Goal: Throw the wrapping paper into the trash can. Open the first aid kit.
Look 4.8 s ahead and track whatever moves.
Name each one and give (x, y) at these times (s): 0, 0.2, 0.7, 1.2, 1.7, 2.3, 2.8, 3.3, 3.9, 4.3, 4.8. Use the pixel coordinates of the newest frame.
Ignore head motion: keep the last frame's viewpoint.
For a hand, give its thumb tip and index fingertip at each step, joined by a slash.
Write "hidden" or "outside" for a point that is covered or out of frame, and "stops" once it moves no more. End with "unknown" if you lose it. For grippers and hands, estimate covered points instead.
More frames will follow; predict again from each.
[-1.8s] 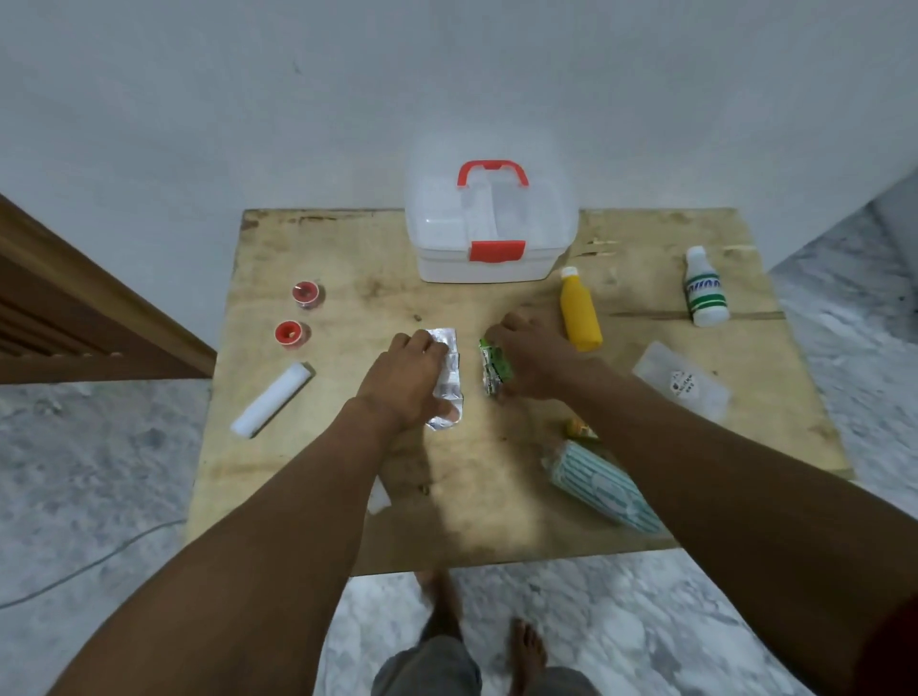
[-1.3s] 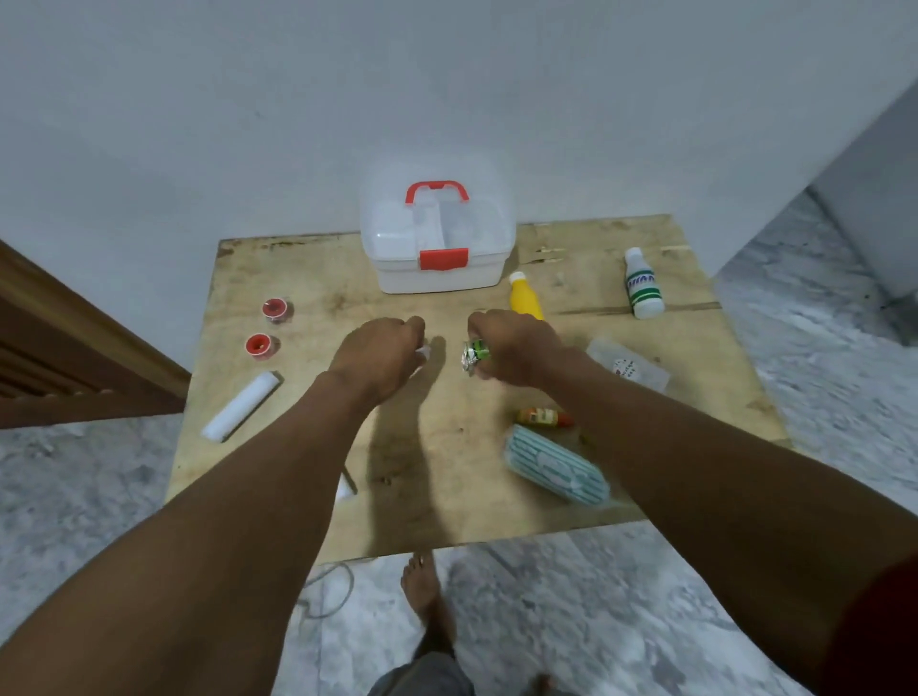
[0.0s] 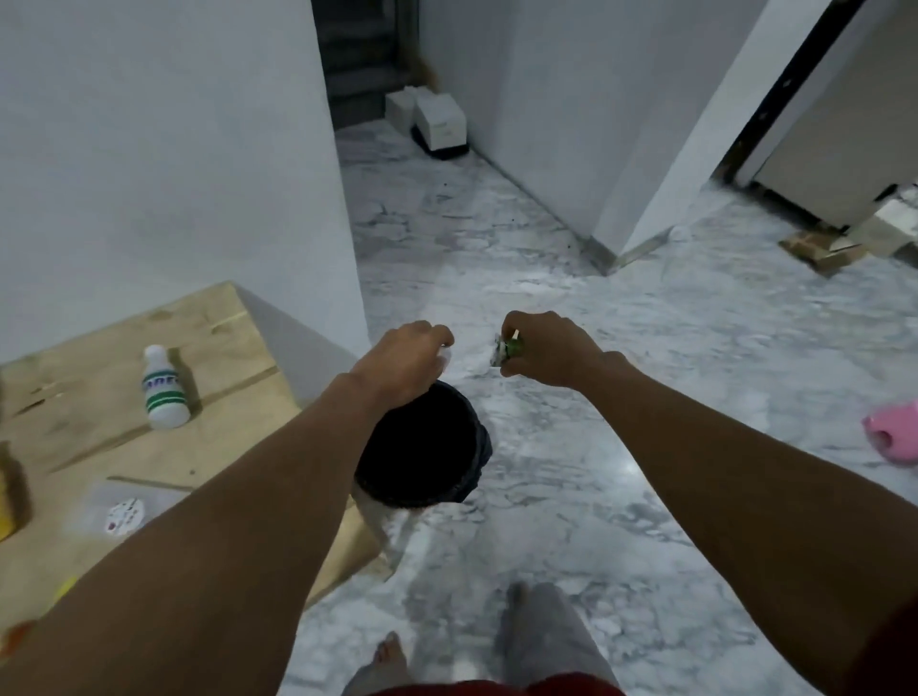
silver foil wrapper: (445, 352) (430, 350) (420, 431) (412, 464) (406, 473) (406, 473) hidden hidden hidden hidden hidden
green foil wrapper: (506, 347) (483, 331) (447, 398) (425, 437) hidden hidden hidden hidden hidden hidden hidden
left hand: (441, 349)/(445, 334) (431, 342)/(429, 334) (422, 413)/(414, 405) (420, 455)/(404, 436) (402, 338)/(378, 326) (123, 668)/outside outside outside outside outside outside
right hand: (501, 370)/(508, 338) (483, 351)/(482, 326) (451, 404)/(443, 389) (439, 439)/(426, 418) (421, 317)/(408, 299) (193, 544)/(166, 486) outside outside outside outside outside

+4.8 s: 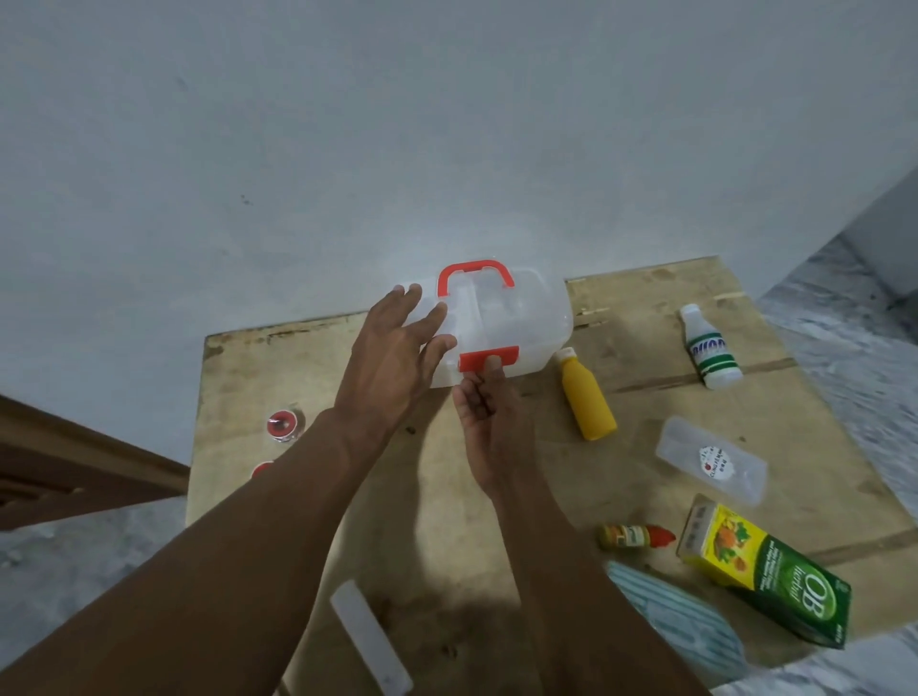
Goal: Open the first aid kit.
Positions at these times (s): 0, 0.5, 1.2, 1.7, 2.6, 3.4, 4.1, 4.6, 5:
translucent first aid kit with red handle and latch: (489, 323) (488, 321) (481, 319) (467, 321) (470, 327) (472, 335) (471, 340) (471, 349) (471, 349)
left hand: (442, 342)/(433, 317) (444, 341)/(432, 314) (447, 341)/(438, 316) (472, 364)/(402, 313) (471, 386)/(381, 321) (467, 400)/(397, 334) (472, 407)/(399, 341) (470, 407)/(401, 342) (464, 409)/(387, 344)
right hand: (487, 365)/(474, 358) (485, 360)/(489, 363) (503, 345)/(519, 308) (515, 336)/(523, 314) (501, 236)/(511, 240) (487, 150)/(502, 158) (496, 166)/(505, 153) (574, 351)/(595, 330) (664, 514)/(686, 474)

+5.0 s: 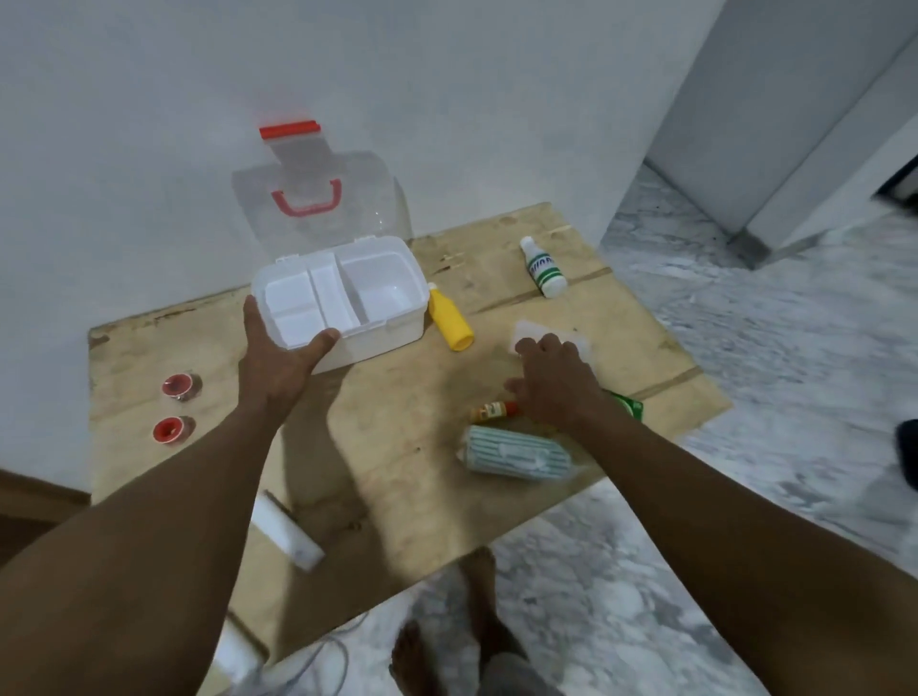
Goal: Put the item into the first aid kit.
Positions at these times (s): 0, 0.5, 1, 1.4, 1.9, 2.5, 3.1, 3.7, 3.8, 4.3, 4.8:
green and yellow medicine carton: (620, 405) (583, 405) (489, 301) (403, 249) (391, 262) (381, 263) (362, 277) (359, 294) stops
right hand: (506, 381)/(522, 353) (551, 407)/(552, 371) (455, 299)/(463, 265) (377, 268)/(379, 227) (387, 286)/(372, 249) (411, 270)/(383, 236) (389, 271)/(371, 250) (360, 311)/(359, 268) (356, 310)/(357, 268) (379, 288)/(379, 267) (438, 349)/(435, 331)

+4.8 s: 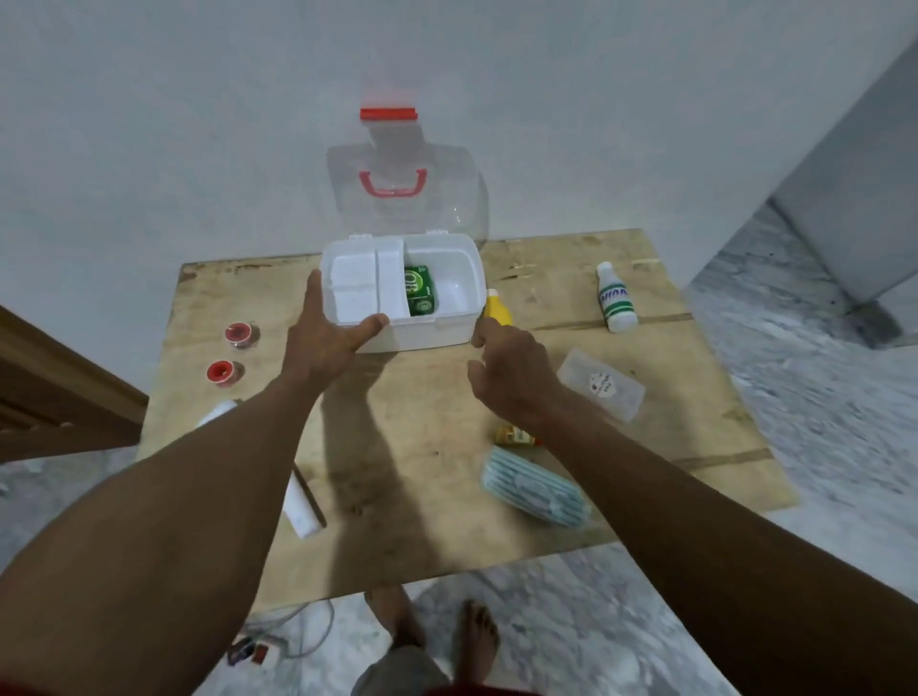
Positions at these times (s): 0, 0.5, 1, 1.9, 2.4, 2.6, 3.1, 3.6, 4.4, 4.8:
pack of teal face masks: (535, 488) (507, 484) (500, 480) (442, 229) (459, 271) (443, 284) (433, 306) stops
right hand: (478, 360)/(481, 341) (473, 489)/(495, 440) (472, 471)/(492, 440) (460, 221)/(483, 211) (485, 263)/(489, 243) (467, 276)/(465, 247) (439, 309)/(437, 284) (427, 316)/(434, 303) (441, 290)/(443, 288) (529, 347)/(532, 330)

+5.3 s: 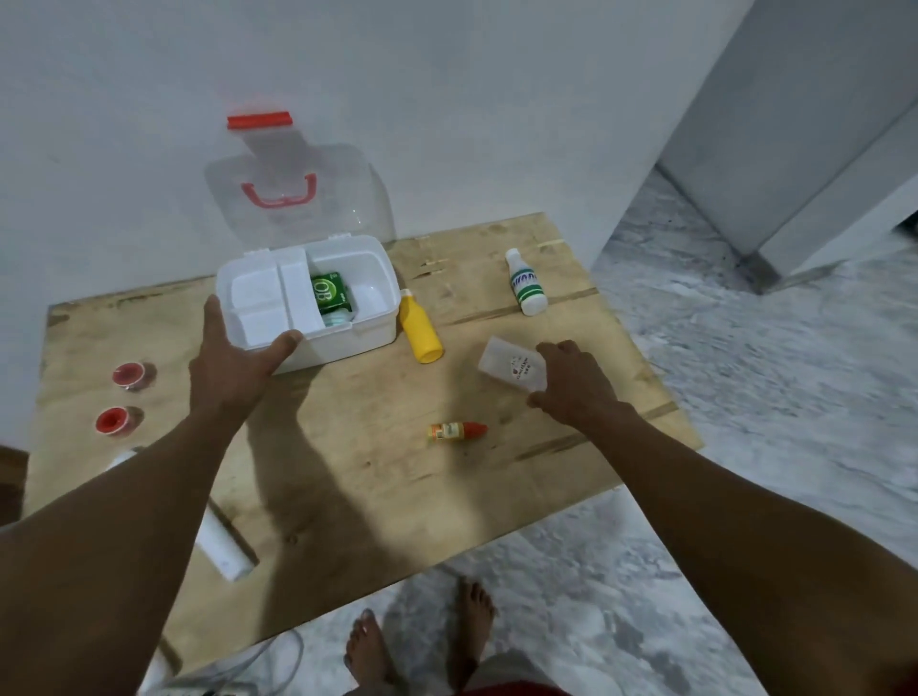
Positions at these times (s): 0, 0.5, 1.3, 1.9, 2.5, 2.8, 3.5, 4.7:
clear plastic case with round label: (518, 367) (518, 357) (356, 271) (330, 279) (323, 284) stops
yellow bottle with white cap: (419, 327) (419, 327) (419, 327) (419, 327) (419, 327) (419, 327) (420, 327) (413, 231)
right hand: (525, 401)/(540, 353) (532, 389)/(544, 357) (395, 285)/(392, 259) (350, 296)/(344, 271) (325, 293)/(321, 268) (345, 271)/(343, 252) (409, 296)/(417, 278) (409, 236)/(415, 193)

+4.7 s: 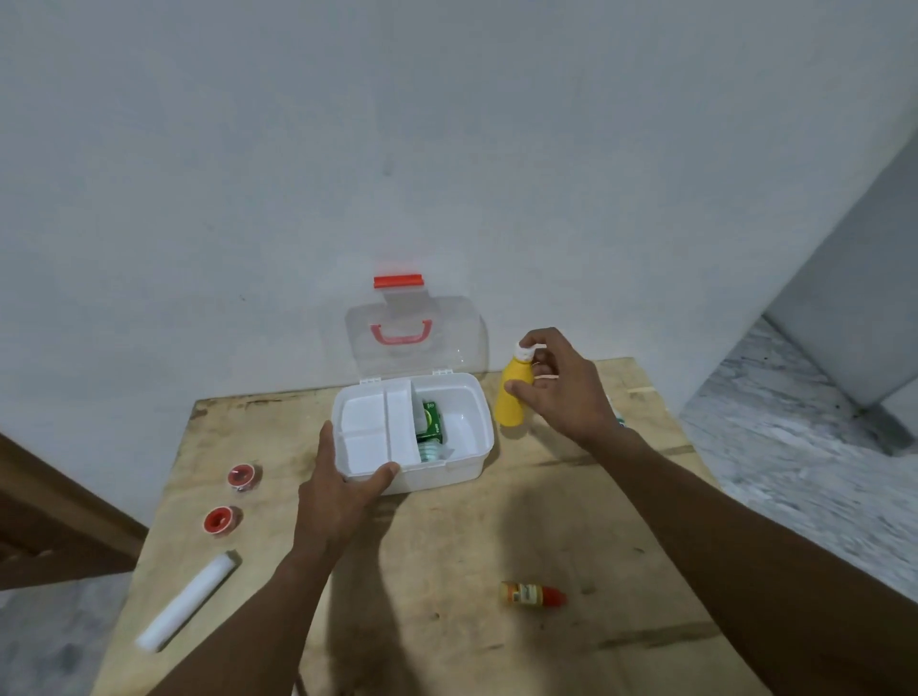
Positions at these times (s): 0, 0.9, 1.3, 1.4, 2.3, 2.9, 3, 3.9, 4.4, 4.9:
yellow bottle with white cap: (515, 386) (461, 390) (456, 396) stops
white bottle with green striped label: (620, 420) (620, 420) (620, 420) (620, 420) (620, 420) hidden hidden (622, 427) (510, 394) (460, 400)
right hand: (509, 388)/(521, 352) (459, 397)/(457, 365) (457, 407)/(453, 379) (456, 406)/(452, 380) (466, 407)/(464, 369) (571, 417)/(590, 396) (583, 414)/(597, 394) (591, 421)/(591, 393) (495, 385)/(507, 338) (457, 413)/(459, 373)

